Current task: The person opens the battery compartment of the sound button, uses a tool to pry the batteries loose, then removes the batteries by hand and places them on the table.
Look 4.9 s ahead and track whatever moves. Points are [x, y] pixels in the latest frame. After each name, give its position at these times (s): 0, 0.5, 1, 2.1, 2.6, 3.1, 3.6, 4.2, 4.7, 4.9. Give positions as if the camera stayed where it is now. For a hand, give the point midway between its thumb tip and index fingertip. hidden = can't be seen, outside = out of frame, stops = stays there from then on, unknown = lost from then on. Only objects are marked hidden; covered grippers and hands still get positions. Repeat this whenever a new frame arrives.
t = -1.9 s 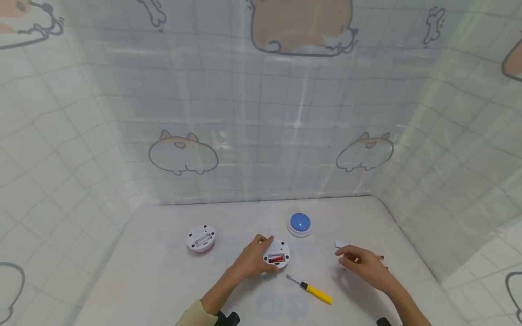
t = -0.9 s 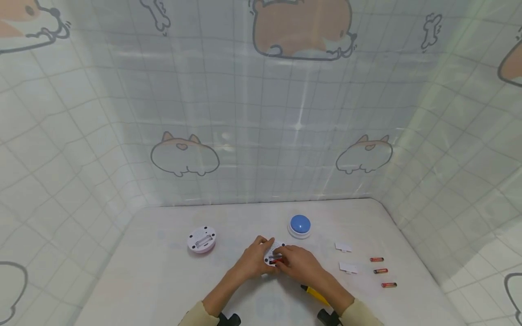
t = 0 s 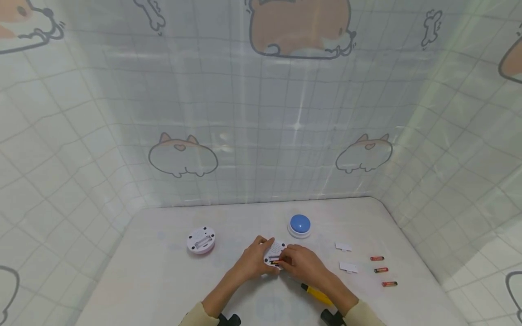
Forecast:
white and grey sound button: [276, 254] [276, 255] [277, 255] [260, 239] [245, 226] [247, 227] [242, 227] stops
red battery: [276, 262] [295, 262] [348, 275] [396, 301] [400, 304] stops
left hand: [269, 257] [269, 257] [269, 256] [251, 238] [235, 226] [239, 217] [278, 237] [286, 233] stops
right hand: [272, 267] [290, 267] [344, 281] [395, 307] [397, 308] [379, 285] [320, 245] [299, 234] stops

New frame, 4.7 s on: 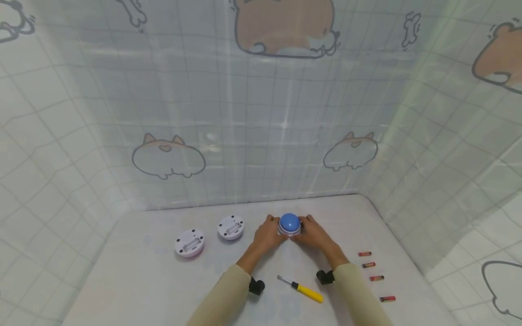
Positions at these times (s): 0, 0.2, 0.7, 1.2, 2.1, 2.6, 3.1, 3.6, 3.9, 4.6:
blue sound button: [290, 225] [289, 224] [286, 230] [279, 240] [262, 260] stops
left hand: [277, 230] [276, 230] [274, 235] [265, 247] [246, 268] [243, 272] [241, 271] [241, 270] [240, 268] [241, 264]
right hand: [288, 230] [288, 231] [285, 236] [277, 247] [264, 270] [261, 267] [262, 261] [262, 259] [261, 260] [255, 257]

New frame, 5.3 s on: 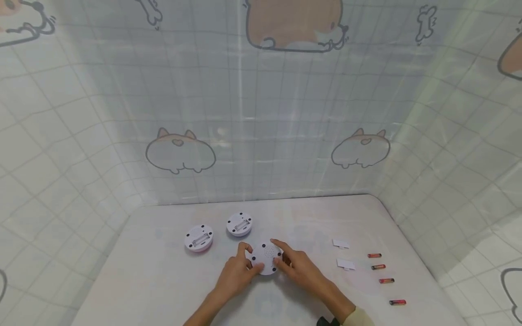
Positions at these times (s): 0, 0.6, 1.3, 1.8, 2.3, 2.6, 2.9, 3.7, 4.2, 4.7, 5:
left hand: [250, 261] [248, 263] [250, 268] [259, 266] [262, 266] stops
right hand: [265, 253] [267, 255] [265, 257] [269, 257] [269, 258] [266, 265] stops

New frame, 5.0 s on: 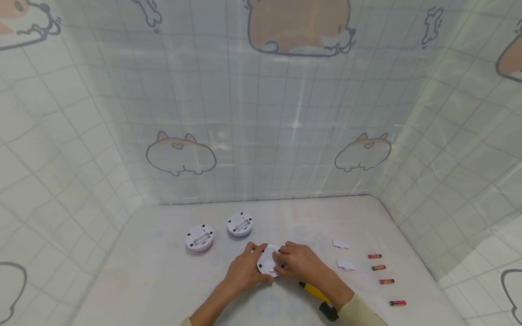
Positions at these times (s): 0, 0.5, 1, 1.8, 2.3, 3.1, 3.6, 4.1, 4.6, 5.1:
white battery cover: [269, 266] [269, 266] [269, 266] [268, 266] [268, 266] [269, 267] [271, 268] [289, 259] [325, 237] [337, 231]
right hand: [266, 268] [264, 269] [263, 270] [263, 272] [262, 274] [263, 275] [264, 274] [283, 264] [320, 241] [333, 235]

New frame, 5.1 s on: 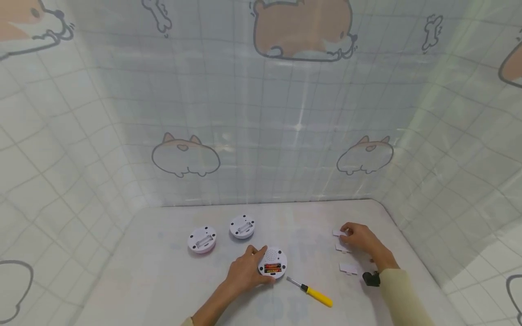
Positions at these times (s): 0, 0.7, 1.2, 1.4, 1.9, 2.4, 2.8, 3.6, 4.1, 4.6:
yellow-handled screwdriver: [311, 292] [311, 292] [311, 292] [311, 292] [311, 292] [316, 275] [318, 266] [322, 268] [312, 265] [299, 268]
right hand: [336, 238] [337, 236] [313, 268] [310, 287] [311, 305] [315, 284] [316, 272] [316, 265] [303, 266] [290, 269]

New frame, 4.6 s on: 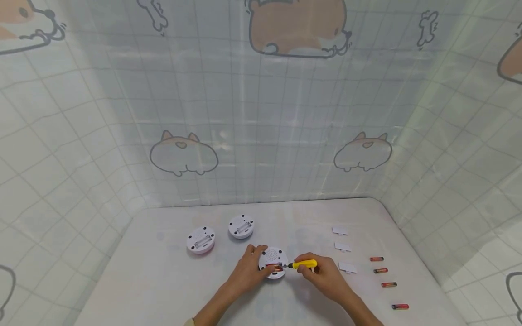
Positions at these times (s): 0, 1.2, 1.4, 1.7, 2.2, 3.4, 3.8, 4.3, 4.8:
yellow-handled screwdriver: [298, 265] [294, 261] [296, 259] [300, 255] [303, 255] [301, 259] [298, 262] stops
right hand: [289, 267] [286, 265] [287, 262] [293, 256] [296, 254] [291, 258] [286, 263] [282, 268] [284, 264]

